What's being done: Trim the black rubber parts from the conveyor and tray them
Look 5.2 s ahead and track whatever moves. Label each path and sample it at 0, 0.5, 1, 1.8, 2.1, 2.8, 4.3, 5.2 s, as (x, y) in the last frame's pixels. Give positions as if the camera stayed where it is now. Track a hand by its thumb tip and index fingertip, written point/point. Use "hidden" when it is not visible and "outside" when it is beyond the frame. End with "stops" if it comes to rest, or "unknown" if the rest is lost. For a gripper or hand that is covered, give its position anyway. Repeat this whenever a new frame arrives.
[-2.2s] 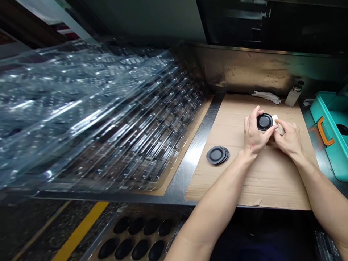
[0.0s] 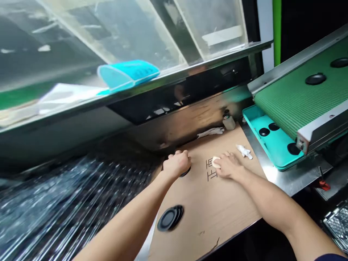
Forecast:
black round rubber cap: (315, 78) (316, 83) (218, 142) (206, 157) (209, 155) (208, 162) (212, 160) (218, 166)
white half-round sponge: (216, 162) hidden hidden hidden (188, 170) (197, 166) (181, 176) (181, 176)
trimming knife wrapped in white cloth: (245, 152) (245, 152) (245, 152) (245, 152) (245, 152) (245, 152) (204, 154) (216, 162)
left hand: (193, 155)/(191, 152) (326, 77)/(314, 78) (214, 129)/(224, 132) (192, 157)/(202, 149) (199, 159)/(205, 153) (201, 158)/(205, 156) (198, 156)/(214, 155) (204, 152)/(221, 163)

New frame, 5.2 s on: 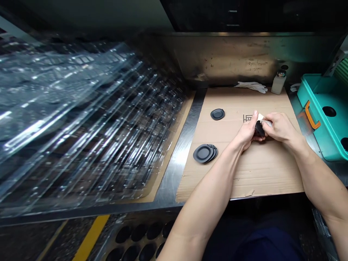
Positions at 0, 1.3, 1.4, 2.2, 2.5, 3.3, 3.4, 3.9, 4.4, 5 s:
black round rubber cap: (259, 129) (253, 124) (253, 124) (242, 138) (194, 145) hidden hidden hidden hidden hidden
stack of black rubber caps: (205, 153) (205, 153) (205, 153) (205, 153) (205, 153) (208, 155) (213, 157) (265, 239) (248, 201) (247, 197)
trimming knife wrapped in white cloth: (268, 124) (277, 114) (278, 114) (287, 124) stops
orange air blow gun: hidden hidden hidden hidden hidden outside outside (347, 181) (324, 258) (274, 246)
left hand: (257, 108)/(267, 128) (243, 112)/(262, 123) (245, 110)/(262, 123) (265, 141)/(233, 113) (184, 131)/(198, 141) (216, 157)/(210, 143) (219, 161)/(212, 147) (267, 226)/(270, 221) (242, 190)/(250, 192) (255, 200)/(250, 187)
right hand: (264, 123)/(263, 127) (275, 113)/(273, 114) (277, 113)/(276, 114) (258, 126)/(259, 119) (258, 125)/(259, 119) unknown

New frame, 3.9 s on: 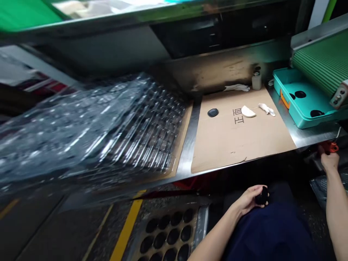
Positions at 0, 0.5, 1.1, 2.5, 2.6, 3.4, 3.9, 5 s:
stack of black rubber caps: (262, 196) (248, 177) (247, 174) (252, 186) (248, 187) (248, 188) (245, 191) (216, 214)
orange air blow gun: (329, 148) (307, 199) (272, 204) (323, 149) (326, 146) hidden hidden hidden
left hand: (262, 188)/(266, 188) (242, 171)/(249, 172) (253, 176)/(248, 168) (250, 186)/(252, 177) (240, 182)/(249, 177) (232, 182)/(251, 179) (231, 182)/(250, 178) (201, 217)/(216, 202)
right hand: (318, 149)/(321, 151) (287, 209)/(283, 203) (266, 205)/(270, 218) unknown

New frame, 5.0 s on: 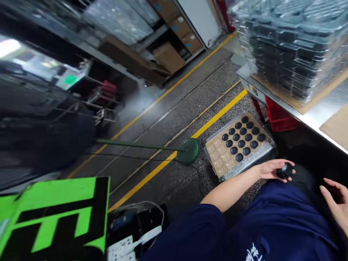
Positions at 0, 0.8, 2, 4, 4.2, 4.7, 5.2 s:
stack of black rubber caps: (284, 170) (218, 142) (229, 161) hidden hidden hidden hidden
left hand: (283, 164)/(292, 165) (224, 144)/(218, 141) (235, 163)/(230, 157) unknown
right hand: (321, 189)/(325, 182) (314, 186)/(317, 190) (313, 188)/(312, 189) outside outside outside outside

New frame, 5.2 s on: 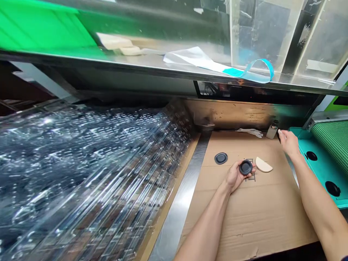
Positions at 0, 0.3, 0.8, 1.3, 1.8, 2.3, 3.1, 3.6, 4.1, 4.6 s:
black round rubber cap: (246, 167) (246, 168) (246, 166) (247, 164) (252, 174) (254, 176) (256, 176) (245, 169) (247, 170) (249, 171)
trimming knife wrapped in white cloth: (279, 132) (275, 126) (276, 126) (277, 124) (263, 170) (262, 171) (261, 170) (263, 162) (257, 175) (253, 177)
left hand: (244, 161)/(249, 163) (245, 160)/(247, 163) (244, 157)/(250, 157) (243, 159)/(251, 156) (247, 159)/(259, 173) (252, 159)/(259, 178) (252, 160)/(260, 176) (238, 157)/(255, 166) unknown
right hand: (280, 136)/(279, 134) (278, 126)/(275, 125) (278, 126)/(275, 126) (274, 125)/(274, 126) (258, 168)/(256, 168) (257, 170)/(257, 169) (258, 170)/(257, 171) (261, 161)/(260, 162) (253, 172)/(250, 172) (253, 173)/(251, 174)

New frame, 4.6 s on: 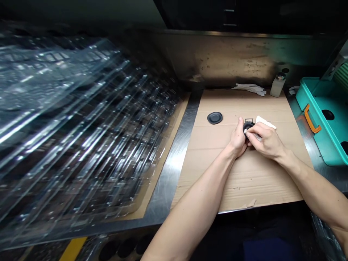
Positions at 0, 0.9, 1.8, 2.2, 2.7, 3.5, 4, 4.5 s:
black round rubber cap: (248, 128) (240, 121) (248, 120) (243, 124) (240, 121) (247, 125) (257, 133) (255, 132)
white half-round sponge: (265, 122) (259, 116) (247, 125) (266, 116) (266, 116) (264, 124) hidden hidden
trimming knife wrapped in white cloth: (251, 134) hidden (265, 141) (265, 141) (265, 141) (268, 124) (266, 128) (264, 128)
left hand: (239, 112)/(250, 129) (230, 110)/(244, 112) (241, 119)/(250, 114) (235, 117)/(245, 115) (231, 115)/(246, 114) (240, 112)/(252, 120) (256, 117)/(263, 132) (253, 116)/(261, 129)
right hand: (252, 129)/(250, 132) (256, 123)/(254, 116) (246, 133)/(242, 126) (265, 123)/(263, 118) (263, 121)/(263, 114) (263, 125)/(263, 128) (261, 126)/(261, 130) (260, 126)/(258, 127)

